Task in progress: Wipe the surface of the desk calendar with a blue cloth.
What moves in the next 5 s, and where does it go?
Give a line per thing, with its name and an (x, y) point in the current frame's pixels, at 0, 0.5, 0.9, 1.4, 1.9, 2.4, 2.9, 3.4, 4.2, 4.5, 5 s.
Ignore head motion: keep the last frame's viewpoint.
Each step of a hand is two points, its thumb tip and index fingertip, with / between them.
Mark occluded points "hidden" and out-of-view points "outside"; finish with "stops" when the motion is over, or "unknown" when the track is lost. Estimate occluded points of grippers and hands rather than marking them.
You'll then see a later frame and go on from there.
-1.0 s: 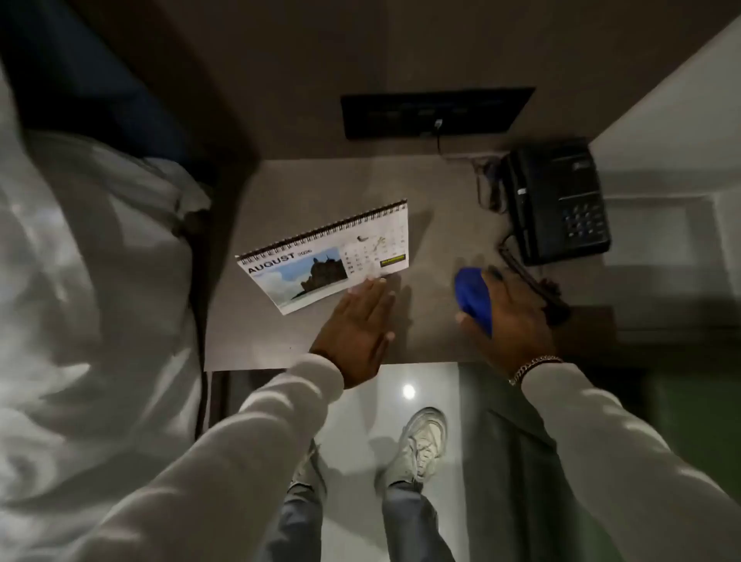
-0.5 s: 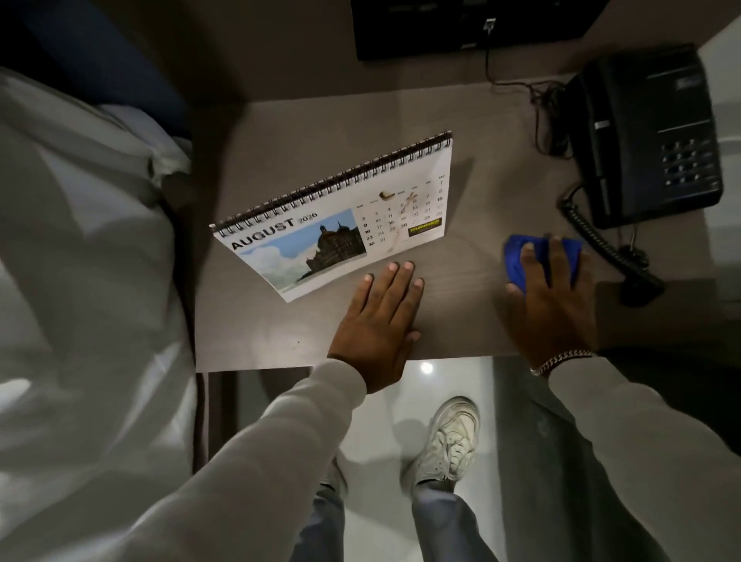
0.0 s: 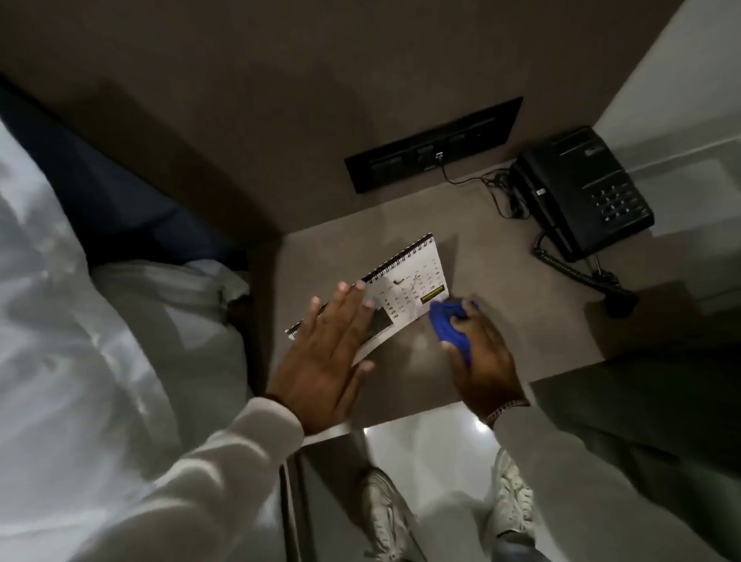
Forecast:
blue cloth: (452, 326) (403, 313) (391, 313) (409, 299) (425, 289) (432, 279) (422, 289) (409, 295) (408, 303) (427, 329) (531, 310)
spiral-bound desk calendar: (380, 299) (383, 302) (382, 298) (387, 300) (386, 300) (385, 301) (383, 301) (380, 299) (389, 296) (398, 300) (379, 311)
left hand: (371, 358)/(368, 298) (371, 333)/(382, 266) (373, 337)/(385, 269) (374, 336)/(382, 268) (375, 336)/(386, 267) (375, 338)/(384, 269) (373, 339)/(386, 270) (372, 338)/(386, 270) (371, 339)/(384, 272) (372, 335)/(382, 268) (320, 323)/(292, 275)
right hand: (449, 341)/(454, 328) (384, 321)/(413, 291) (364, 317)/(392, 296) (383, 299)/(414, 278) (406, 288)/(436, 266) (410, 280)/(442, 262) (401, 288)/(431, 269) (390, 292)/(421, 274) (391, 307)/(422, 293) (414, 338)/(431, 312) (508, 336)/(521, 296)

